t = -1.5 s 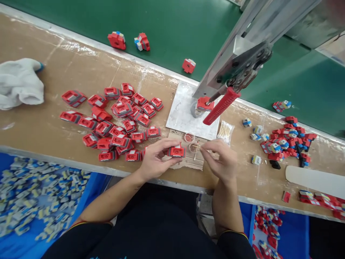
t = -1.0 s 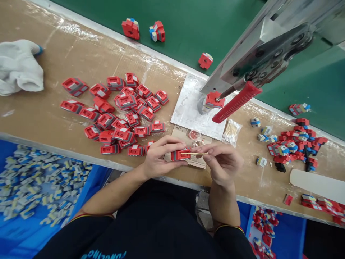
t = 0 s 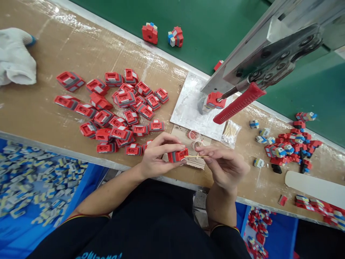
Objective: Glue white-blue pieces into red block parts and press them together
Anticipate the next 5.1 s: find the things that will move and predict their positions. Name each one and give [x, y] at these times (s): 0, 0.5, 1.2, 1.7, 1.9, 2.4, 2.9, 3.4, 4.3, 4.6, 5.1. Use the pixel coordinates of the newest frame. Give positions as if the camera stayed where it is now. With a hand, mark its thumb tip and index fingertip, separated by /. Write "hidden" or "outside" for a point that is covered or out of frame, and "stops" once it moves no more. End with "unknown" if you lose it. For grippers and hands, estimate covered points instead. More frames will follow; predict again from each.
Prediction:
red block part with grey stripes: [178, 155] [179, 150] [181, 152] [181, 152] [181, 152] [180, 152] [180, 151] [180, 150] [187, 159] [180, 165] [177, 175]
white-blue piece: [259, 163] [259, 163] [259, 163] [259, 163] [259, 163] [259, 163] [259, 163] [259, 163] [236, 181] [205, 174] [190, 182]
cotton swab: [194, 156] [199, 146] [194, 155] [194, 154] [196, 155] [196, 158] [198, 159] [201, 150] stops
left hand: [187, 162]/[187, 148] [186, 161]/[182, 140] [188, 167]/[179, 149] [188, 167]/[179, 149] [187, 166]/[179, 148] [187, 164]/[179, 149] [187, 164]/[178, 149] [185, 162]/[174, 147] [186, 170]/[186, 149] [185, 179]/[176, 164] [185, 191]/[186, 167]
right hand: [200, 157]/[205, 157] [203, 146]/[199, 150] [202, 156]/[204, 160] [204, 157]/[205, 163] [206, 156]/[205, 162] [206, 156]/[206, 163] [212, 159]/[214, 165] [208, 153]/[209, 149] [233, 182]/[240, 178] [202, 177]/[211, 172] [189, 181]/[187, 177]

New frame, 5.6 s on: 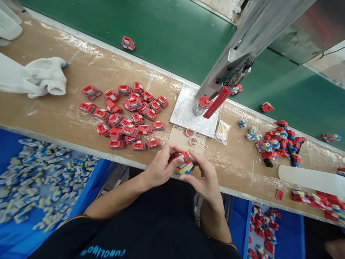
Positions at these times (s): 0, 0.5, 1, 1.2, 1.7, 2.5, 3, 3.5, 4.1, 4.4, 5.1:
red block part with grey stripes: [182, 159] [183, 159] [158, 137] [139, 142] [134, 145] [200, 90] [208, 98] [208, 100] stops
white-blue piece: [187, 168] [184, 169] [162, 147] [144, 151] [139, 154] [195, 96] [204, 106] [205, 107] hidden hidden [202, 107]
red-handled press lever: [218, 102] [218, 102] [216, 103] [221, 105] outside outside outside [256, 100] [246, 94] [226, 108] [219, 101]
assembled red and white-blue block: [204, 103] [204, 103] [204, 103] [204, 103] [204, 103] [230, 88] [273, 101] stops
left hand: [184, 160]/[186, 153] [185, 171]/[183, 159] [155, 150]/[154, 139] [141, 156]/[138, 143] [140, 158]/[132, 145] [195, 104]/[193, 92] [200, 110]/[202, 101] [203, 109]/[207, 102] [203, 109]/[207, 105] [202, 109]/[206, 107] [196, 67]/[193, 68]
right hand: [176, 175]/[186, 150] [174, 180]/[181, 150] [211, 127]/[212, 117] [226, 137]/[218, 124] [246, 93]/[253, 85] [225, 85]/[229, 86] outside [323, 133]/[267, 98] [230, 143]/[214, 135] [192, 130]/[196, 132] [239, 171]/[229, 168]

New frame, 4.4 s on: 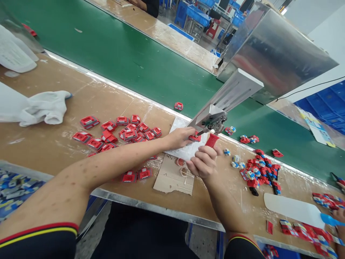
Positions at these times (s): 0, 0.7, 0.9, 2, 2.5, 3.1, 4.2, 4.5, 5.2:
cotton swab: [186, 178] [186, 178] [186, 178] [186, 172] [188, 173] [182, 172] [188, 173] [192, 170] [184, 172]
red block part with grey stripes: [178, 106] [178, 106] [196, 113] [175, 164] [177, 172] stops
left hand: [191, 142]/[195, 140] [186, 106]/[184, 106] [187, 113]/[187, 109] [177, 172]/[175, 160] [181, 180]/[180, 168] [181, 180]/[181, 168] [179, 175]/[178, 165] stops
right hand: [183, 163]/[187, 164] [227, 206]/[218, 203] [226, 207]/[216, 206] [186, 171]/[184, 173] [194, 173]/[196, 172] [188, 173]/[188, 173] [191, 172]/[188, 174] [194, 171]/[192, 172] [190, 175]/[189, 175]

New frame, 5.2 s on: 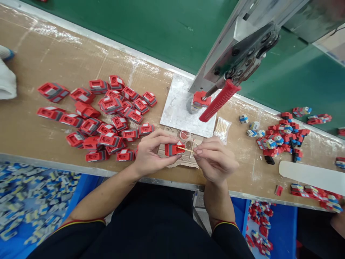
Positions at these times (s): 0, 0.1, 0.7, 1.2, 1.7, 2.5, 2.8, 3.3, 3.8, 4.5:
red block part with grey stripes: [175, 149] [175, 149] [174, 149] [174, 150] [175, 150] [175, 150] [175, 150] [175, 150] [173, 146] [192, 180]
white-blue piece: [252, 133] [252, 133] [252, 133] [252, 133] [252, 133] [252, 133] [252, 133] [252, 133] [252, 133] [243, 194]
left hand: [183, 152]/[181, 142] [182, 152]/[180, 143] [181, 151]/[182, 142] [182, 152]/[182, 143] [183, 154]/[182, 145] [182, 153]/[180, 145] [182, 153]/[181, 145] [181, 157]/[176, 145] [177, 150]/[174, 136] [198, 191]/[193, 162]
right hand: [194, 152]/[192, 154] [195, 152]/[192, 153] [195, 149]/[191, 150] [196, 150]/[193, 152] [193, 156]/[190, 156] [195, 155]/[192, 157] [194, 152]/[191, 155] [195, 151]/[190, 150] [257, 145]/[257, 138] [247, 211]/[238, 177]

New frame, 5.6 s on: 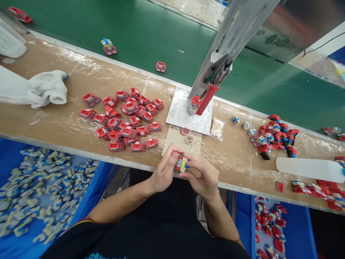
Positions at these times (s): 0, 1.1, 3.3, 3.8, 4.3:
red-handled press lever: [207, 99] [235, 90] [286, 13] [212, 98] [206, 97]
red block part with grey stripes: [177, 163] [127, 153] [196, 101] [198, 103] [197, 101]
white-blue piece: [183, 165] [137, 154] [194, 108] stops
red block part with grey stripes: [161, 67] [161, 67] hidden [177, 109] [182, 155]
left hand: [176, 152]/[182, 156] [120, 147]/[127, 140] [194, 109]/[199, 101] [202, 99]/[201, 101] [175, 126]/[189, 120]
right hand: [178, 171]/[182, 163] [228, 124]/[237, 86] unknown

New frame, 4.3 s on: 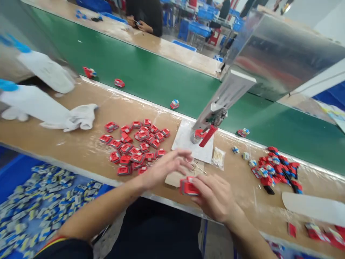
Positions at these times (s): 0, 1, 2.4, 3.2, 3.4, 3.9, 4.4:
cotton swab: [196, 172] [198, 168] [200, 170] [185, 175] [191, 176] [198, 172] [187, 175]
red block part with grey stripes: [189, 187] [179, 172] [179, 175] stops
left hand: [184, 159]/[194, 153] [183, 179]/[181, 168] [185, 181]/[184, 171] [185, 182]/[184, 171] [185, 182]/[183, 171] [184, 180]/[183, 171] [184, 179]/[183, 171]
right hand: [188, 198]/[184, 179] [200, 167]/[200, 167] [202, 169]/[202, 170] [188, 173]/[187, 174] [196, 173]/[196, 173] [200, 169]/[201, 170] [192, 173]/[191, 172]

